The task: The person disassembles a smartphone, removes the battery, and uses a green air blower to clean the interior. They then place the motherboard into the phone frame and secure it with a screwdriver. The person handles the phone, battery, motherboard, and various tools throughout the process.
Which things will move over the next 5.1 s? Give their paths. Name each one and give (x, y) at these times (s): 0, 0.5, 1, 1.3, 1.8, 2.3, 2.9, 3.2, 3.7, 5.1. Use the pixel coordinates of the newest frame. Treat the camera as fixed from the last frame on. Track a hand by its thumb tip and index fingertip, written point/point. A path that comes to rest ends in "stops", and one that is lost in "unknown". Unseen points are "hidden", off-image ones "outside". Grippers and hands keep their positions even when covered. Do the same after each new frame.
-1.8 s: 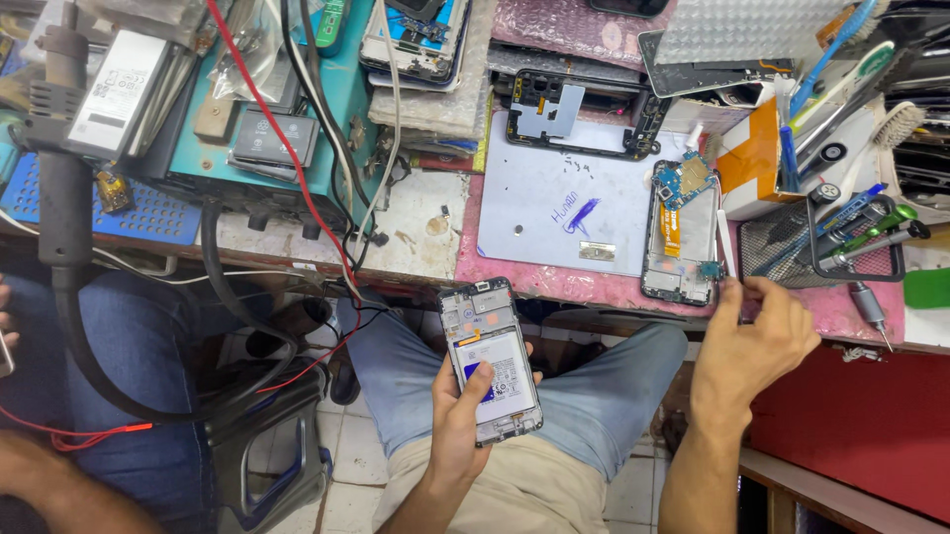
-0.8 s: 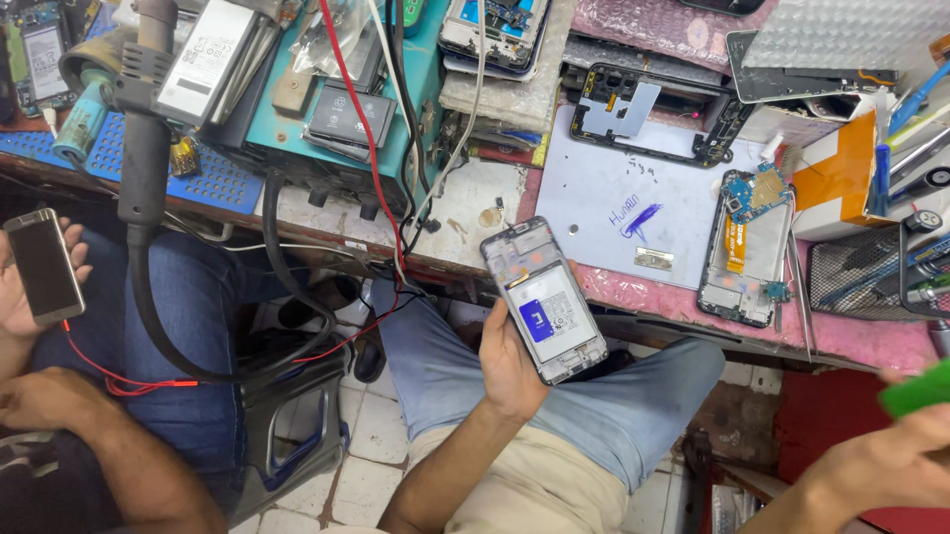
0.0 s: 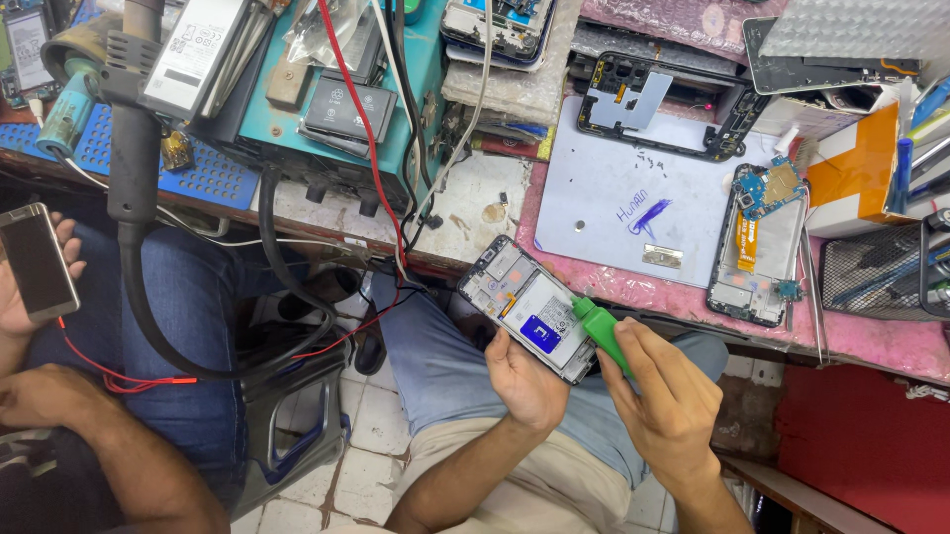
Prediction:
green squeeze bottle: (606, 334) (624, 358) (645, 381) (632, 371) (592, 329) (567, 380) (572, 391) (591, 409) (606, 424) (642, 395)
left hand: (498, 326)/(527, 276) (494, 324)/(523, 274) (495, 324)/(517, 272) (495, 323)/(518, 272) (492, 322)/(522, 271) (481, 327)/(521, 281) (480, 328)/(520, 282) (479, 328)/(518, 277) (478, 327)/(511, 272) (498, 311)/(515, 269)
right hand: (603, 351)/(623, 322) (620, 379)/(640, 349) (639, 406)/(660, 376) (627, 393)/(647, 365) (594, 357)/(609, 324) (569, 399)/(587, 371) (579, 417)/(590, 388) (596, 433)/(610, 407) (610, 448)/(624, 420) (663, 430)/(659, 391)

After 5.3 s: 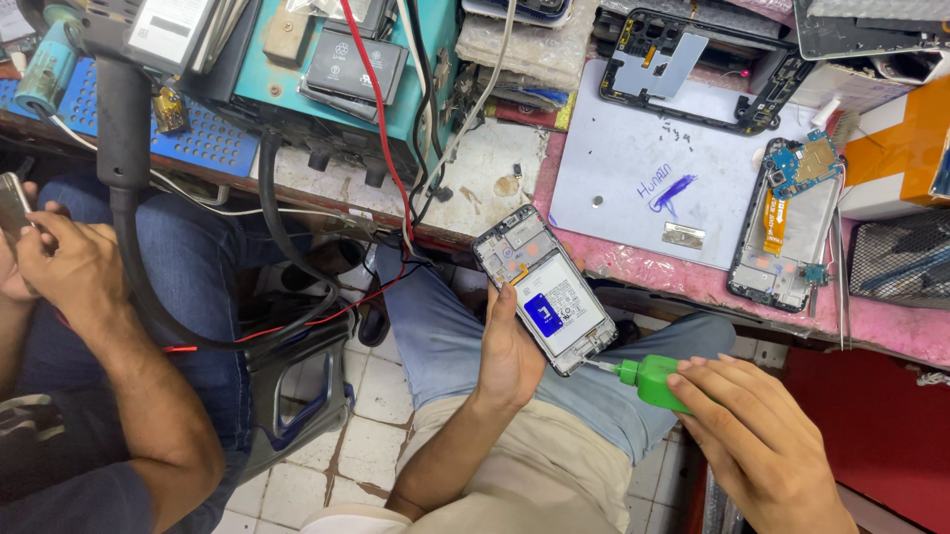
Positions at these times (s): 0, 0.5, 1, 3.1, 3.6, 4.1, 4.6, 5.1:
green squeeze bottle: (663, 383) (651, 375) (654, 362) hidden hidden hidden hidden hidden
left hand: (505, 282)/(524, 241) (502, 281)/(525, 240) (502, 282)/(525, 240) (500, 279)/(532, 243) (484, 286)/(536, 247) stops
right hand: (678, 414)/(674, 375) (671, 406)/(659, 370) (684, 401)/(654, 359) unknown

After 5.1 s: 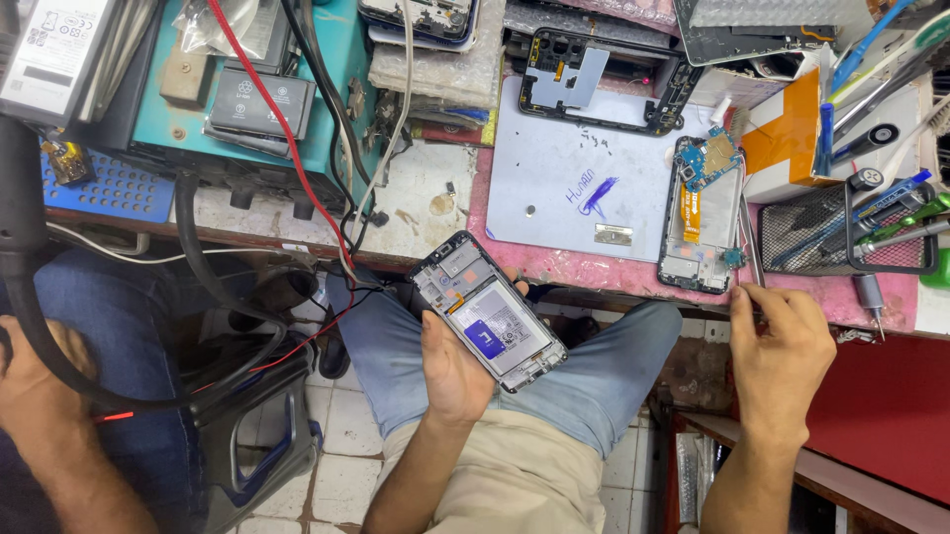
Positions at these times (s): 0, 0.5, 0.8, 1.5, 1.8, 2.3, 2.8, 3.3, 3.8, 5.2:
grey phone frame with battery bay: (488, 311) (483, 306) (482, 306) (473, 314) (480, 296) (484, 302) (484, 302) (482, 292) (504, 281) (459, 345)
white phone battery with blue sticker: (497, 328) (493, 322) (492, 322) (488, 329) (493, 312) (498, 314) (500, 316) (499, 307) (527, 296) (821, 348)
thin metal pry tool: (751, 249) (784, 253) (825, 292) (856, 334) (704, 384) (609, 434) (593, 435) (595, 411) (563, 437) (828, 510)
left hand: (422, 314)/(477, 264) (417, 309)/(471, 263) (415, 309)/(472, 259) (443, 311)/(493, 274) (397, 292)/(495, 256) (405, 283)/(498, 252) (402, 293)/(500, 258) (395, 307)/(494, 243) (423, 299)/(497, 231) (385, 344)/(456, 291)
right hand: (736, 292)/(747, 291) (808, 305)/(805, 300) (876, 320)/(868, 320) (899, 362)/(881, 344) (725, 388)/(745, 354) (625, 437)/(619, 434) (579, 439)/(567, 414) (549, 388)/(546, 364) (550, 388)/(552, 371) (824, 422)/(829, 403)

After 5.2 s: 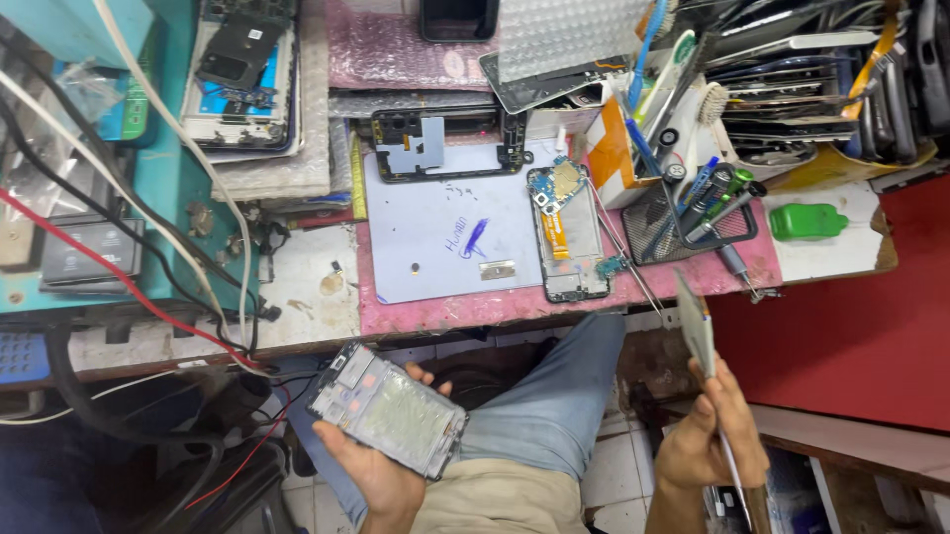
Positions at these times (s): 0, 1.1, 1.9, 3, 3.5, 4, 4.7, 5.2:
grey phone frame with battery bay: (389, 411) (406, 453) (414, 450) (419, 461) (424, 477) (430, 480) (365, 488) (395, 443)
white phone battery with blue sticker: (695, 325) (767, 248) stops
thin metal pry tool: (733, 475) (871, 267) (642, 267) stops
left hand: (311, 432)/(379, 360) (344, 449)/(406, 399) (356, 447)/(421, 402) (357, 451)/(424, 406) (363, 453)/(432, 412) (372, 453)/(444, 418) (254, 454)/(400, 392) (326, 417)/(406, 371)
right hand: (709, 392)/(714, 373) (871, 269)/(835, 259) (721, 326)/(744, 309) (617, 330)/(620, 317) (719, 447)/(719, 460) (531, 384)/(528, 360) (475, 325)/(473, 313) (511, 447)/(506, 441)

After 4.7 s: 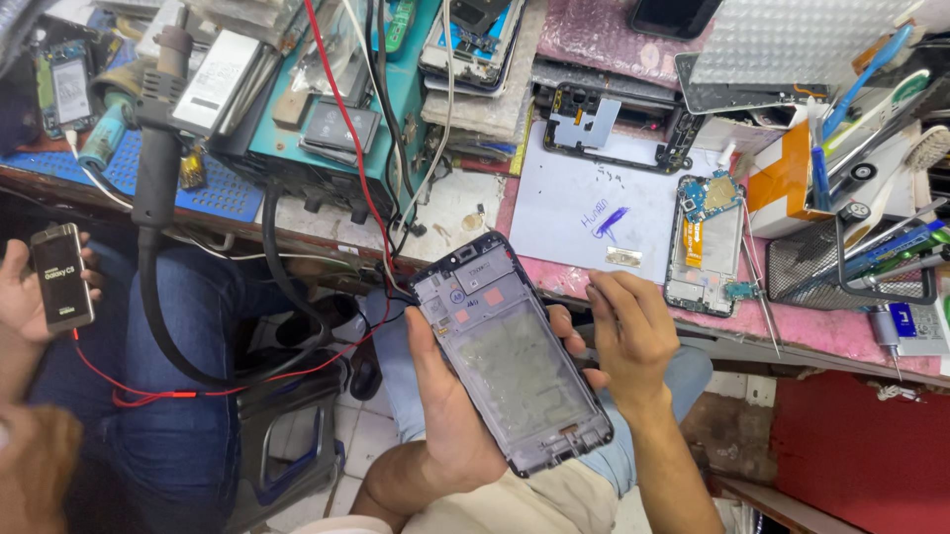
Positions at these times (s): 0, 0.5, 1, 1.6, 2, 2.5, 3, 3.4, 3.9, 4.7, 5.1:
grey phone frame with battery bay: (509, 353) (494, 363) (569, 386) (767, 405) outside outside stops
blue phone motherboard: (710, 196) (710, 196) (710, 196) (710, 196) (710, 196) (710, 196) (710, 196) (710, 196) (735, 194) (645, 146) (568, 179)
small green charging board: (742, 289) (742, 289) (742, 289) (742, 289) (742, 289) (742, 289) (742, 289) (742, 289) (742, 289) (694, 208) (678, 200)
left hand: (403, 313)/(537, 304) (431, 327)/(507, 316) (516, 347)/(541, 344) (685, 374)/(698, 366) (694, 395)/(705, 387) (641, 381)/(650, 368) (647, 373)/(653, 353) (697, 265)/(699, 244) (723, 218)/(733, 178) (653, 177)/(636, 109) (591, 200)/(560, 153)
right hand: (593, 288)/(599, 274) (577, 420)/(573, 414) (605, 448)/(599, 442) (761, 482)/(755, 471) outside (946, 423)/(942, 424) outside (724, 404)/(728, 399) (686, 408)/(692, 402) (633, 418)/(635, 410) (631, 417)/(634, 409)

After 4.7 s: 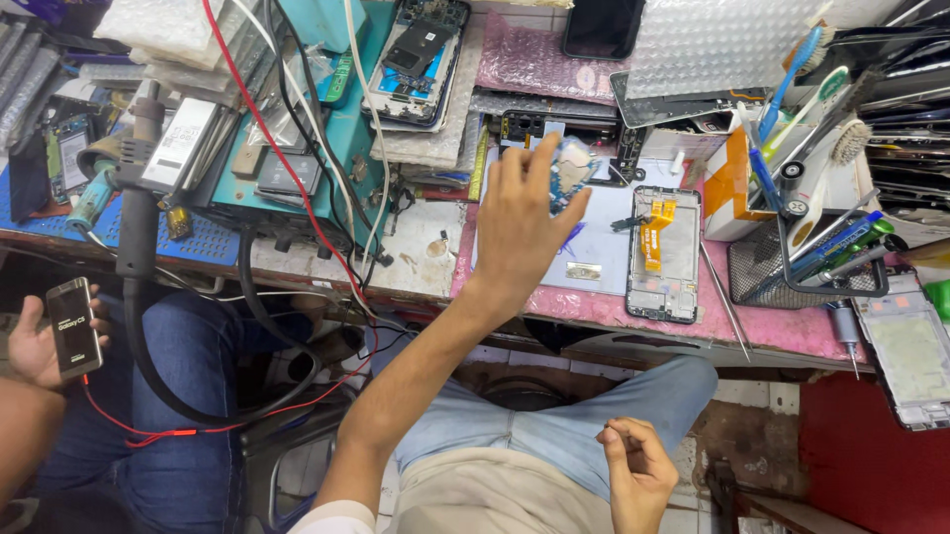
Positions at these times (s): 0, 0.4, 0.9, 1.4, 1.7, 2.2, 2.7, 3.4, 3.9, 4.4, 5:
blue phone motherboard: (570, 169) (512, 205) (510, 212) stops
phone frame with orange flex cable: (663, 254) (663, 254) (663, 254) (663, 256) (657, 257) (664, 247) (676, 245) (548, 343) (522, 401) (519, 418) (518, 425)
left hand: (582, 197)/(552, 138) (536, 222)/(500, 182) (648, 330)/(656, 312) (638, 321)/(644, 287) (630, 325)/(637, 287) (617, 310)/(632, 288) (655, 281)/(636, 243) (502, 405)/(497, 361) (466, 470)/(464, 422) (471, 489)/(470, 442) (469, 502)/(469, 450)
right hand: (607, 433)/(609, 425) (603, 432)/(606, 424) (645, 425)/(642, 420) (705, 366)/(701, 356) (701, 351)/(694, 340) (702, 331)/(697, 320) (704, 314)/(699, 303) (640, 446)/(643, 424) outside (532, 362)/(527, 338) (529, 368)/(517, 347)

